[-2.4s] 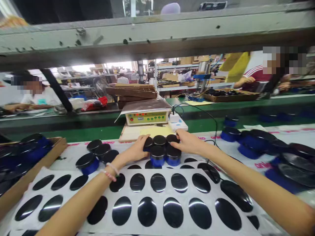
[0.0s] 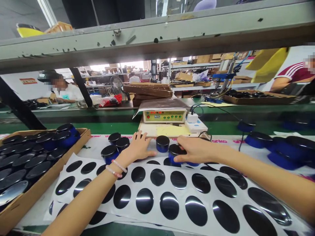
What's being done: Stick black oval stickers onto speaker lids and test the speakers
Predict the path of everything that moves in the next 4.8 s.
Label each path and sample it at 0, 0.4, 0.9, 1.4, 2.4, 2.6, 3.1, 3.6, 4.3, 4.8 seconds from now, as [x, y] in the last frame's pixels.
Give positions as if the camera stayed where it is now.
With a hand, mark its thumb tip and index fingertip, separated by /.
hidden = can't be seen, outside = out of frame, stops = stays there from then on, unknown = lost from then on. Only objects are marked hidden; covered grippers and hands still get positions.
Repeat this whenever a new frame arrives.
blue speaker with black lid: [176, 155] [184, 152] [192, 150] [198, 144] [147, 152] stops
blue speaker with black lid: hidden [168, 144] [172, 146] [171, 146] [171, 146] [172, 147] [194, 150] stops
blue speaker with black lid: [163, 144] [163, 144] [163, 144] [163, 144] [163, 144] [163, 144] [179, 139] [181, 140] [187, 144] [187, 144]
blue speaker with black lid: [246, 126] [246, 126] [246, 126] [246, 126] [246, 126] [246, 126] [247, 114] [248, 103] hidden hidden
black charging cable: [242, 139] [242, 139] [242, 139] [242, 139] [247, 148] [251, 164] [250, 157] [252, 150] [313, 179] [277, 168]
left hand: [158, 153]/[156, 137] [169, 150]/[170, 136] [173, 156]/[176, 139] [203, 159]/[199, 134] [146, 160]/[147, 145] [167, 156]/[164, 136] [196, 159]/[196, 142] [201, 139]/[206, 134] [188, 159]/[197, 161] [217, 217]/[203, 171]
right hand: [174, 158]/[180, 150] [175, 147]/[178, 141] [193, 158]/[195, 153] [200, 149]/[205, 143] [280, 113]/[308, 120] [221, 142]/[234, 140] [222, 124]/[224, 123] [232, 102]/[243, 105] [243, 197]/[249, 219] [226, 205]/[226, 224]

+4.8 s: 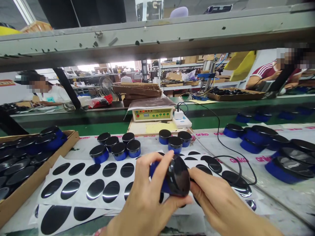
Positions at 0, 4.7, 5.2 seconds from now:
blue speaker with black lid: [170, 174] [190, 139] [190, 139]
black charging cable: [227, 147] [216, 143] [216, 143]

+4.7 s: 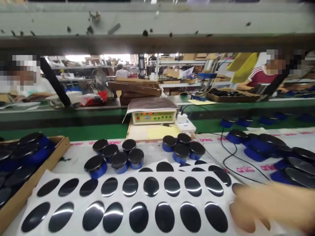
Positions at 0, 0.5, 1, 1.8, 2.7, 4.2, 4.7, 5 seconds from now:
blue speaker with black lid: [181, 153] [178, 155] [175, 164] hidden [146, 143] stops
blue speaker with black lid: [169, 143] [169, 143] [169, 143] [159, 145] [180, 145] [155, 152] stops
black oval sticker: hidden hidden hidden hidden [194, 214] [194, 214] [186, 218] [190, 224]

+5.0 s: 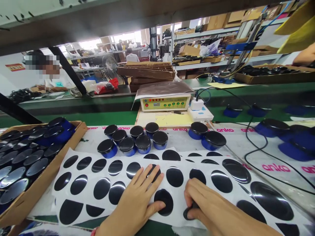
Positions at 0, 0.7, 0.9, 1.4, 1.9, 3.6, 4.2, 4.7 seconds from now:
blue speaker with black lid: [160, 140] [170, 176] [173, 196] [174, 196] [174, 196] hidden [119, 114] [119, 114]
black oval sticker: [191, 212] [211, 190] [190, 194] [177, 195] [177, 195] hidden [118, 112] [118, 112]
black oval sticker: [225, 210] [225, 210] [225, 210] [225, 210] [225, 210] [225, 210] [222, 209] [260, 188]
left hand: [162, 202]/[165, 175] [168, 183]/[170, 158] [179, 216]/[171, 177] [182, 213]/[170, 175] [182, 211]/[171, 175] [137, 106]/[131, 105] [207, 180]/[209, 157] [168, 133]/[166, 122]
right hand: [196, 206]/[188, 209] [221, 184]/[221, 191] [197, 182]/[203, 196] [185, 185]/[188, 196] [183, 185]/[188, 196] [246, 202]/[247, 194] [224, 218]/[208, 198] [262, 191]/[267, 186]

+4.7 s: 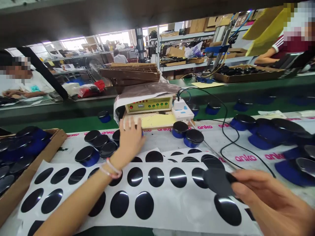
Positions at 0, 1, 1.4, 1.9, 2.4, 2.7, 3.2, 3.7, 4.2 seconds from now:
blue speaker with black lid: [134, 131] [159, 195] [158, 195] [158, 194] [159, 194] [159, 192] [105, 112] hidden hidden
black oval sticker: [220, 182] [157, 192] [157, 192] [157, 192] [159, 193] [159, 191] [107, 109] hidden hidden
left hand: [150, 135]/[148, 124] [165, 211]/[149, 169] [166, 211]/[151, 171] [164, 208]/[151, 171] [163, 206]/[156, 173] [159, 209]/[172, 192] [111, 111]/[108, 107] [110, 113]/[107, 108] [111, 91]/[110, 88]
right hand: [227, 184]/[232, 178] [164, 180]/[169, 192] [164, 182]/[168, 192] [164, 182]/[169, 190] [165, 184]/[186, 200] [191, 169]/[207, 188] [188, 138]/[190, 126] [147, 97]/[147, 92] [140, 89]/[142, 95]

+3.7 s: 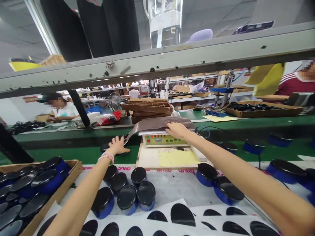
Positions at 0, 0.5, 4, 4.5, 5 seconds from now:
blue speaker with black lid: [228, 191] [228, 191] outside outside outside
left hand: [127, 144]/[125, 139] [135, 127]/[134, 124] outside/[175, 229] outside outside

